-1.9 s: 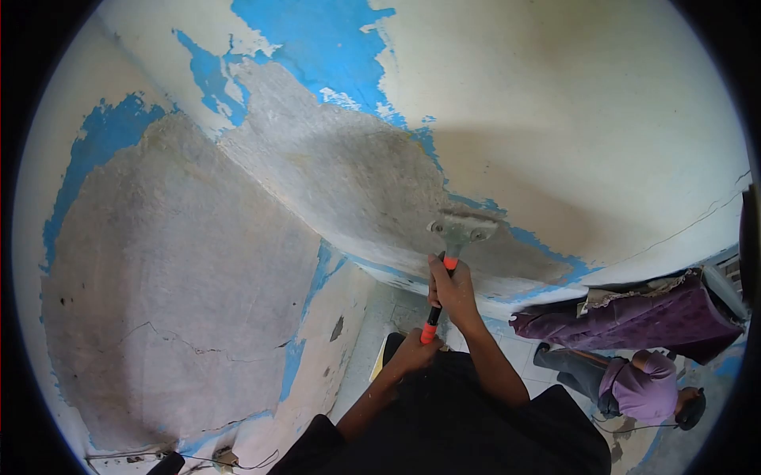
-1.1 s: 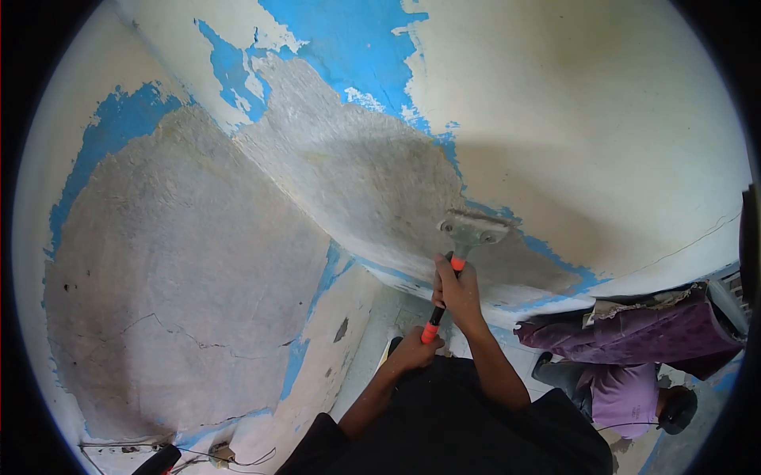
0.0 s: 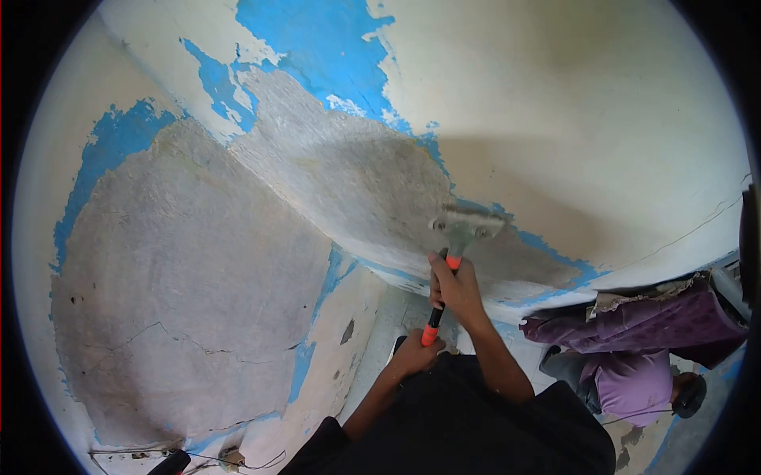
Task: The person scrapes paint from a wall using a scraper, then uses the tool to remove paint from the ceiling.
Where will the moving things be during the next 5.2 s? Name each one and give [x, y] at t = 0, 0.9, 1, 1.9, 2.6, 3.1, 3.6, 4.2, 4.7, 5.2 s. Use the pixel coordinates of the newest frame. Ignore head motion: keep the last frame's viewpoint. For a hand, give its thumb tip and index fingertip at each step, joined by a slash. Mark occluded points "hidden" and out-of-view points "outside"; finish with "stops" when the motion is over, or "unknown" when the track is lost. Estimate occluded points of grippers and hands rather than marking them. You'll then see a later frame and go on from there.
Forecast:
paint scraper with orange and black handle: [453, 262] [445, 268] [452, 264] [444, 264] [441, 266] [442, 261] [444, 260] [439, 258] stops
right hand: [433, 254]/[442, 278] [426, 263]/[434, 282] [431, 258]/[439, 279] [425, 259]/[434, 279] [423, 261]/[432, 283] [423, 259]/[431, 280] [423, 257]/[434, 278] [416, 255]/[429, 277] [413, 258]/[423, 279] [410, 253]/[422, 274]

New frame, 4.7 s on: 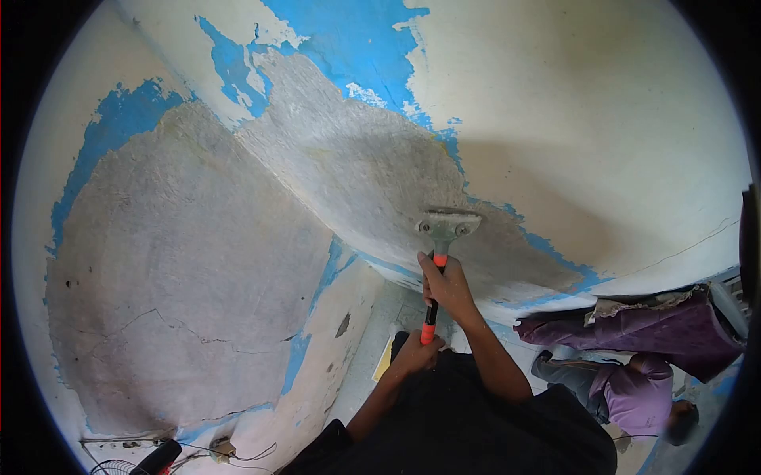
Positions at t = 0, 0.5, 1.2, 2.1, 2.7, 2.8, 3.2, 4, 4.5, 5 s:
paint scraper with orange and black handle: [440, 260] [439, 256] [441, 249] [430, 253] [435, 254] [444, 251] [450, 254] [450, 256] [458, 259] [465, 260]
left hand: [444, 340]/[434, 352] [441, 338]/[431, 349] [429, 328]/[420, 338] [409, 325]/[398, 336] [414, 326]/[402, 339] [415, 323]/[405, 334] [426, 328]/[415, 339] [436, 331]/[427, 341] [440, 331]/[430, 342] [441, 336]/[432, 346]
right hand: [420, 254]/[429, 276] [418, 249]/[429, 271] [419, 240]/[426, 264] [411, 244]/[418, 265] [417, 244]/[425, 267] [424, 241]/[431, 265] [432, 241]/[440, 265] [433, 246]/[441, 269] [442, 247]/[448, 270] [446, 246]/[452, 271]

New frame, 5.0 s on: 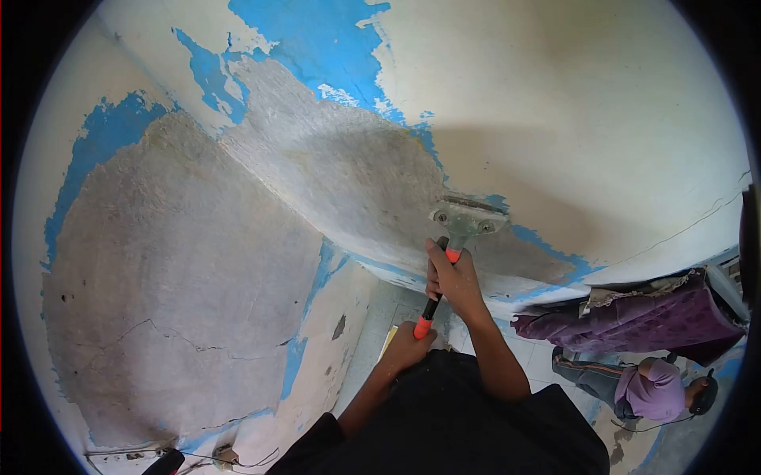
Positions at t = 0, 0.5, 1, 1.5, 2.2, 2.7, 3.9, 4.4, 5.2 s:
paint scraper with orange and black handle: [452, 255] [454, 260] [458, 253] [457, 261] [450, 265] [452, 251] [474, 267] [489, 271] [470, 261]
left hand: [433, 333]/[425, 343] [437, 334]/[428, 345] [435, 334]/[426, 344] [438, 334]/[431, 344] [443, 338]/[435, 349] [436, 330]/[426, 342] [475, 344]/[465, 357] [498, 341]/[489, 350] [481, 341]/[473, 353]
right hand: [430, 242]/[438, 267] [430, 247]/[441, 274] [431, 239]/[442, 266] [434, 247]/[443, 271] [429, 252]/[437, 274] [423, 232]/[435, 260] [474, 258]/[458, 279] [491, 262]/[477, 281] [469, 256]/[460, 281]

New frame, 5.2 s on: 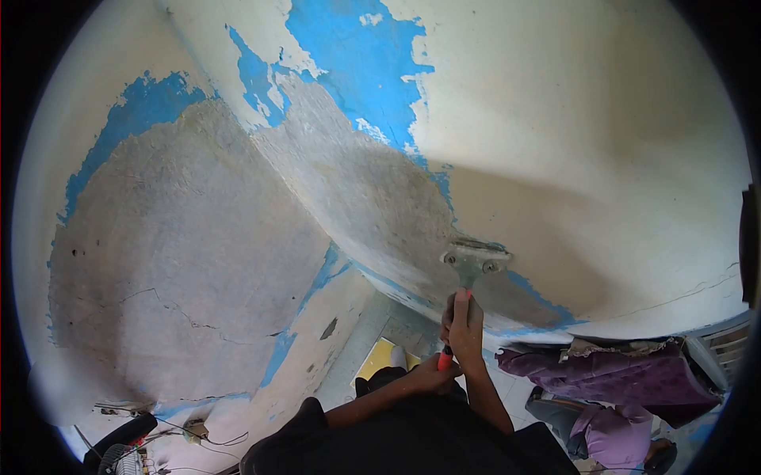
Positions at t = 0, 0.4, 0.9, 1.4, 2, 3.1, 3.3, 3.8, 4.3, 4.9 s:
paint scraper with orange and black handle: [464, 294] [466, 290] [464, 298] [460, 294] [458, 290] [461, 293] [460, 289] [469, 295] [463, 288] [481, 308]
left hand: [461, 368]/[452, 378] [468, 363]/[456, 376] [462, 374]/[452, 382] [465, 369]/[458, 378] [467, 369]/[458, 379] [470, 382]/[455, 389] [472, 375]/[457, 383] [478, 382]/[467, 390] [475, 369]/[469, 378] [462, 358]/[454, 362]
right hand: [463, 291]/[451, 311] [466, 289]/[454, 310] [462, 292]/[453, 316] [461, 291]/[451, 313] [455, 289]/[450, 308] [456, 292]/[452, 310] [454, 287]/[452, 303] [461, 296]/[460, 310] [455, 287]/[454, 304] [470, 300]/[467, 316]

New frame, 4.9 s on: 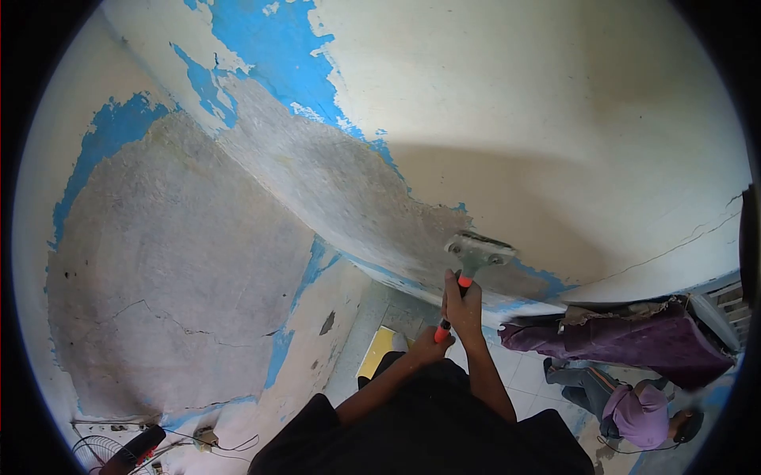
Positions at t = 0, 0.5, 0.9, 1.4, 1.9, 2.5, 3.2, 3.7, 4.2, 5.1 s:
paint scraper with orange and black handle: [464, 283] [454, 289] [449, 290] [454, 288] [447, 286] [458, 286] [463, 283] [458, 282] [447, 285] [420, 255]
left hand: [452, 337]/[444, 342] [437, 350]/[429, 357] [429, 349]/[422, 355] [431, 346]/[424, 354] [421, 342]/[412, 346] [416, 338]/[405, 341] [414, 335]/[403, 338] [415, 337]/[405, 340] [411, 339]/[402, 343] [411, 326]/[400, 336]
right hand: [447, 274]/[446, 292] [441, 282]/[440, 302] [436, 282]/[435, 301] [437, 279]/[438, 298] [431, 278]/[433, 297] [444, 271]/[441, 293] [447, 269]/[443, 290] [444, 267]/[442, 288] [433, 270]/[431, 290] [409, 248]/[399, 262]

